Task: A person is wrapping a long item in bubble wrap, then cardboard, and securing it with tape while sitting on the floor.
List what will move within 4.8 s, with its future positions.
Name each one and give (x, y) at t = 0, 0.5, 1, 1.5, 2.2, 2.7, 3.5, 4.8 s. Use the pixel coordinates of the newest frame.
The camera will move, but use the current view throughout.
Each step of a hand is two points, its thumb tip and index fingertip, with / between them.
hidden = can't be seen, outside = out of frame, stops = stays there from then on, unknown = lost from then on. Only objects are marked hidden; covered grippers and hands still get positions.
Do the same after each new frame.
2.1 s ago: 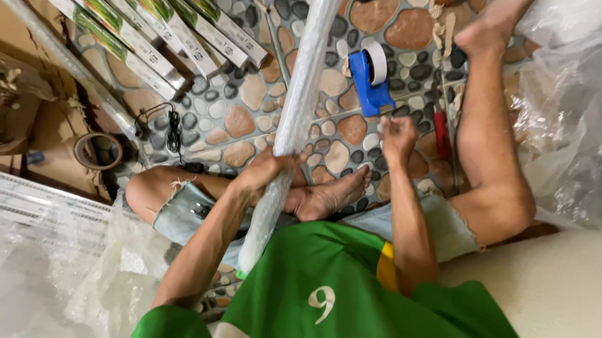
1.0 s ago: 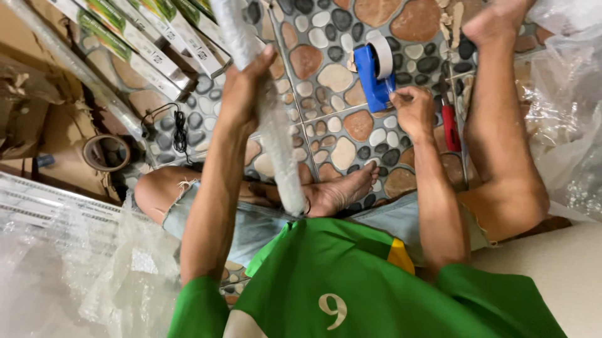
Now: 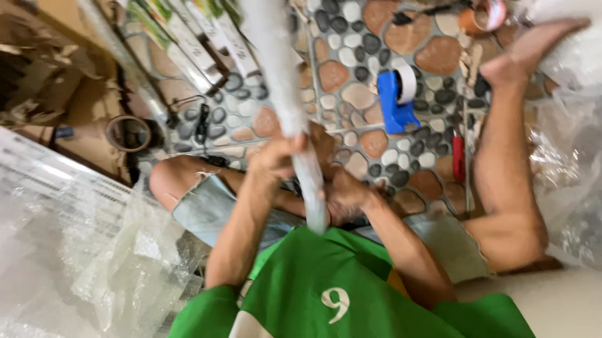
bubble-wrapped tube lamp: (285, 94) (228, 87) (189, 96) (162, 101) (96, 45) (96, 45) (96, 45) hidden
blue tape dispenser: (398, 100) (398, 100) (398, 100) (398, 100) (401, 93) (419, 44) stops
small bubble wrap scrap: hidden hidden hidden hidden hidden (128, 237) (288, 118) hidden
left hand: (304, 136)/(316, 142) (272, 118)/(267, 130) (204, 102)/(223, 113) (198, 115)/(201, 125) (184, 113)/(164, 100) (138, 238)/(133, 238) (319, 197)/(312, 170) unknown
right hand: (308, 201)/(309, 191) (277, 221)/(293, 199) (294, 187)/(303, 176) (245, 198)/(259, 187) (392, 120)/(425, 119) (399, 109)/(399, 95) (301, 147)/(337, 116) (339, 162)/(340, 158)

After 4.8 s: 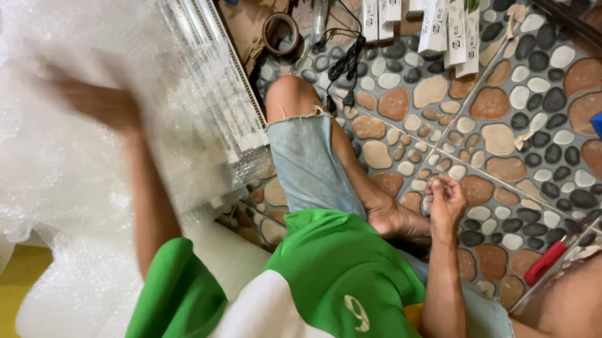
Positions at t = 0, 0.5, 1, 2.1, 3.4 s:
long bubble wrap sheet: hidden (247, 131) (377, 133) (391, 230) (277, 25)
right hand: (438, 184)/(440, 181) (415, 172)/(409, 152) (478, 151)/(490, 137) (396, 172)/(392, 147) (385, 134)/(412, 96)

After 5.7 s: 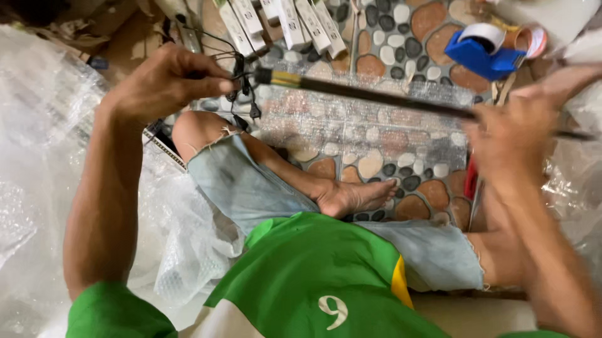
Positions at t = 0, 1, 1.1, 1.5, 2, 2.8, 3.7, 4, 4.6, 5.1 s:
black tube lamp with cord: (404, 101) (369, 136) (368, 137) (365, 137) (368, 138) (363, 136) (365, 142) (364, 139) (366, 140) (367, 132)
left hand: (237, 99)/(237, 101) (289, 133)/(285, 125) (325, 151)/(327, 129) (334, 143)/(333, 133) (346, 157)/(342, 135) (334, 138)/(332, 131) (347, 155)/(334, 144) (344, 153)/(333, 142) (353, 150)/(339, 138) (355, 134)/(336, 127)
right hand: (477, 123)/(484, 114) (390, 150)/(392, 141) (389, 148)/(392, 139) (380, 150)/(388, 137) (391, 166)/(391, 159) (431, 145)/(442, 134) (458, 154)/(464, 154) (460, 146)/(467, 145) (447, 163)/(459, 159) (405, 149)/(418, 138)

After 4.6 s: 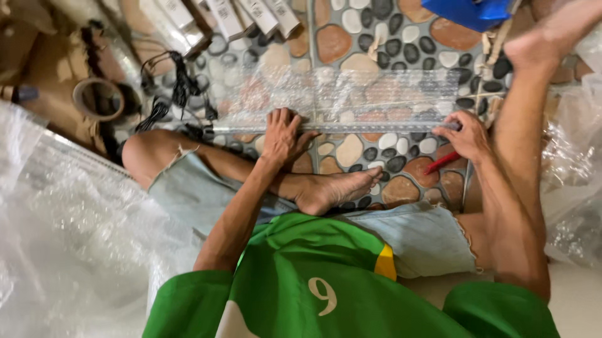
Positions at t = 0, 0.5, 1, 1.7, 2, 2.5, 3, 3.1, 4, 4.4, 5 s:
blue tape dispenser: (468, 12) (468, 12) (468, 12) (468, 12) (468, 12) (449, 17) (422, 54) stops
long bubble wrap sheet: (334, 101) (336, 98) (340, 104) (235, 185) (306, 147) (295, 101) (297, 125) (298, 126) (312, 117) (288, 129) (281, 148)
black tube lamp with cord: (331, 127) (331, 117) (334, 113) (224, 183) (297, 152) (287, 111) (293, 128) (294, 129) (308, 120) (286, 132) (282, 148)
left hand: (320, 138)/(303, 126) (320, 118)/(300, 112) (316, 125)/(309, 108) (220, 185)/(218, 189) (248, 202)/(239, 194) (287, 165)/(268, 166) (293, 175)/(280, 176) (293, 175)/(280, 177) (315, 185)/(308, 194) (302, 173)/(296, 176) (270, 236)/(272, 228)
right hand: (431, 131)/(446, 124) (382, 124)/(394, 109) (354, 125)/(367, 95) (379, 168)/(385, 161) (424, 57)/(434, 71) (438, 63)/(463, 46) (439, 98)/(442, 97) (430, 100)/(432, 105) (435, 77)/(453, 70) (434, 103)/(437, 104) (273, 183)/(269, 154)

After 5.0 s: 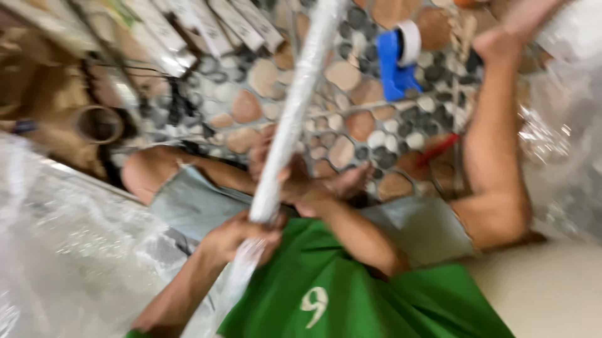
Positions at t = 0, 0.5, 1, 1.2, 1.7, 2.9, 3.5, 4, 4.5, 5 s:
long bubble wrap sheet: (284, 155) (285, 110) (294, 100) (300, 105) (283, 107) (298, 83) (298, 81) (307, 70) (356, 59) (440, 80)
black tube lamp with cord: (283, 159) (285, 113) (294, 104) (300, 109) (284, 110) (299, 86) (300, 85) (309, 74) (357, 62) (442, 84)
pile of loose bubble wrap: (71, 249) (71, 249) (71, 249) (71, 249) (71, 249) outside (30, 320) stops
long white and green printed box: hidden hidden hidden hidden hidden outside outside outside (84, 137) (141, 95)
bunch of long white and green boxes: hidden hidden hidden hidden hidden (75, 316) (75, 316) (105, 336) (113, 160) (153, 130)
left hand: (280, 242)/(280, 235) (307, 97)/(298, 104) (315, 76)/(306, 61) (322, 77)/(309, 81) (279, 138)/(311, 149) outside (150, 280)/(86, 314) (107, 325)/(91, 333) (277, 161)/(217, 174) (289, 110)/(271, 98)
right hand: (279, 189)/(272, 165) (407, 88)/(415, 82) (397, 119)/(403, 122) (304, 159)/(314, 154) (325, 177)/(298, 200) (326, 159)/(329, 160) (330, 153)/(332, 163) (339, 157)/(336, 166) (386, 153)/(385, 163) (504, 186)/(498, 178)

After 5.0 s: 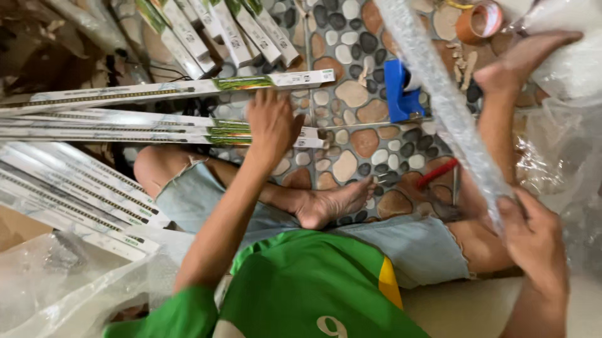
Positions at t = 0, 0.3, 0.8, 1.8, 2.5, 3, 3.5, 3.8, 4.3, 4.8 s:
long bubble wrap sheet: (447, 103) (510, 116) (406, 103) (347, 132) (410, 225) (354, 253) (312, 212) (286, 200) (267, 177) (312, 224)
black tube lamp with cord: (449, 107) (512, 120) (410, 107) (351, 136) (415, 225) (362, 252) (329, 213) (296, 198) (284, 176) (329, 226)
long white and green printed box: (169, 91) (169, 95) (81, 151) (40, 179) (56, 246) (165, 275) (112, 238) (84, 239) (69, 234) (100, 236)
left hand: (304, 119)/(288, 106) (298, 96)/(307, 84) (222, 122)/(262, 131) (208, 93)/(164, 63) (248, 254)/(234, 238) (328, 271)/(331, 241) (262, 239)/(260, 209) (231, 238)/(230, 199) (220, 218)/(212, 183) (260, 248)/(260, 219)
right hand: (503, 205)/(497, 198) (559, 244)/(565, 232) (532, 251)/(529, 235) (469, 235)/(488, 225) (531, 187)/(567, 154) (355, 277)/(376, 237) (376, 237)/(377, 216) (386, 196)/(383, 189) (431, 210)/(427, 210) (394, 202)/(399, 199)

